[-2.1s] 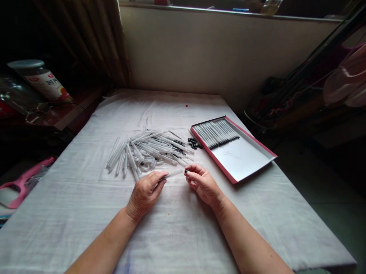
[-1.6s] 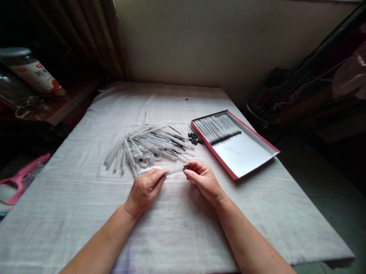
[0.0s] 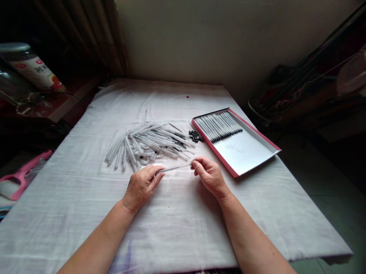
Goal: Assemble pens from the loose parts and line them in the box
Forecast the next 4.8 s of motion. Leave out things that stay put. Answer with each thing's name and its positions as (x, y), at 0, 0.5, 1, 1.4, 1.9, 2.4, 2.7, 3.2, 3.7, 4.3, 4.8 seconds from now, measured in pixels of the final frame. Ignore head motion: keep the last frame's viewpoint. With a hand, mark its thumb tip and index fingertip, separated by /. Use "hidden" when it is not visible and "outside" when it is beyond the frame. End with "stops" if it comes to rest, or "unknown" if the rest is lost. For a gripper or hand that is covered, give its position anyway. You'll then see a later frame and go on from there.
translucent pen barrel: (174, 167) (175, 168) (175, 168) (175, 168) (174, 169) (175, 168) (180, 175) (193, 165) (196, 162) (184, 167) (181, 171)
left hand: (163, 175)/(165, 169) (161, 173)/(163, 170) (161, 173)/(163, 170) (162, 173)/(163, 170) (162, 174)/(163, 169) (162, 172)/(163, 170) (169, 173)/(169, 170) (160, 157)/(159, 155) (162, 164)/(162, 159) (163, 167)/(167, 162) (167, 171)/(172, 167)
right hand: (191, 163)/(191, 167) (191, 165)/(190, 164) (193, 164)/(192, 165) (193, 164)/(191, 167) (190, 165)/(191, 171) (190, 166)/(187, 165) (184, 175)/(181, 174) (192, 167)/(188, 166) (196, 164)/(191, 163) (192, 170)/(187, 168) (190, 173)/(185, 171)

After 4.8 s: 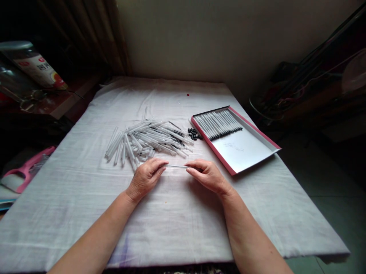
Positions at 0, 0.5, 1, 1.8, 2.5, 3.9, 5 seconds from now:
translucent pen barrel: (177, 167) (176, 168) (176, 166) (230, 115) (231, 115) (233, 118) (233, 118)
thin black ink refill: hidden hidden hidden hidden (175, 124) (174, 126) (182, 145)
left hand: (165, 168)/(169, 164) (166, 172)/(171, 169) (166, 171)/(170, 168) (162, 163)/(165, 159) (162, 162)/(166, 160) (157, 161)/(160, 157) (156, 161)/(157, 156)
right hand: (187, 170)/(183, 167) (186, 170)/(181, 170) (185, 170)/(180, 169) (228, 119)/(228, 120) (221, 118)/(218, 116) (180, 125)/(179, 126) (198, 136)/(189, 141)

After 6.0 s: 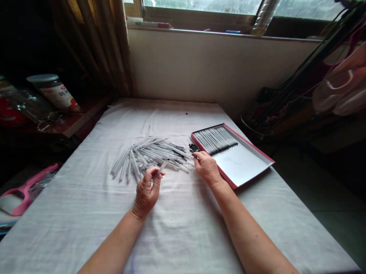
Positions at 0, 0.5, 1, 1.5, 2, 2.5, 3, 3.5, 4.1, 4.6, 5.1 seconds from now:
translucent pen barrel: (161, 169) (166, 170) (168, 171) (179, 177) (178, 178) (179, 181) (179, 180) stops
small black pen cap: hidden (196, 152) (197, 158) (192, 175) (189, 175) (190, 179) (189, 179) (191, 178) (194, 174) stops
left hand: (160, 176)/(160, 170) (163, 177)/(164, 172) (164, 177)/(166, 172) (170, 183)/(173, 177) (170, 183)/(174, 178) (171, 184)/(175, 179) (171, 184)/(174, 180) (171, 184)/(173, 178) (168, 181)/(168, 180) stops
right hand: (194, 158)/(189, 155) (198, 154)/(197, 153) (197, 159)/(196, 157) (193, 173)/(192, 172) (190, 177)/(188, 175) (190, 178)/(188, 180) (190, 180)/(189, 182) (193, 177)/(191, 177) (195, 175)/(193, 174) (196, 174)/(194, 176) (195, 174)/(195, 179)

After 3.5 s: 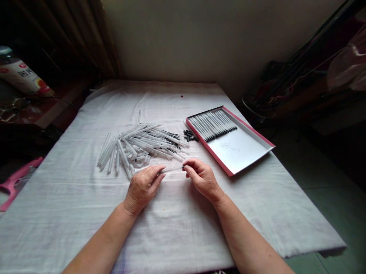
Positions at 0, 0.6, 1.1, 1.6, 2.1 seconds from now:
left hand: (162, 175)/(165, 168) (158, 172)/(159, 170) (158, 173)/(159, 171) (158, 173)/(159, 171) (157, 172)/(157, 179)

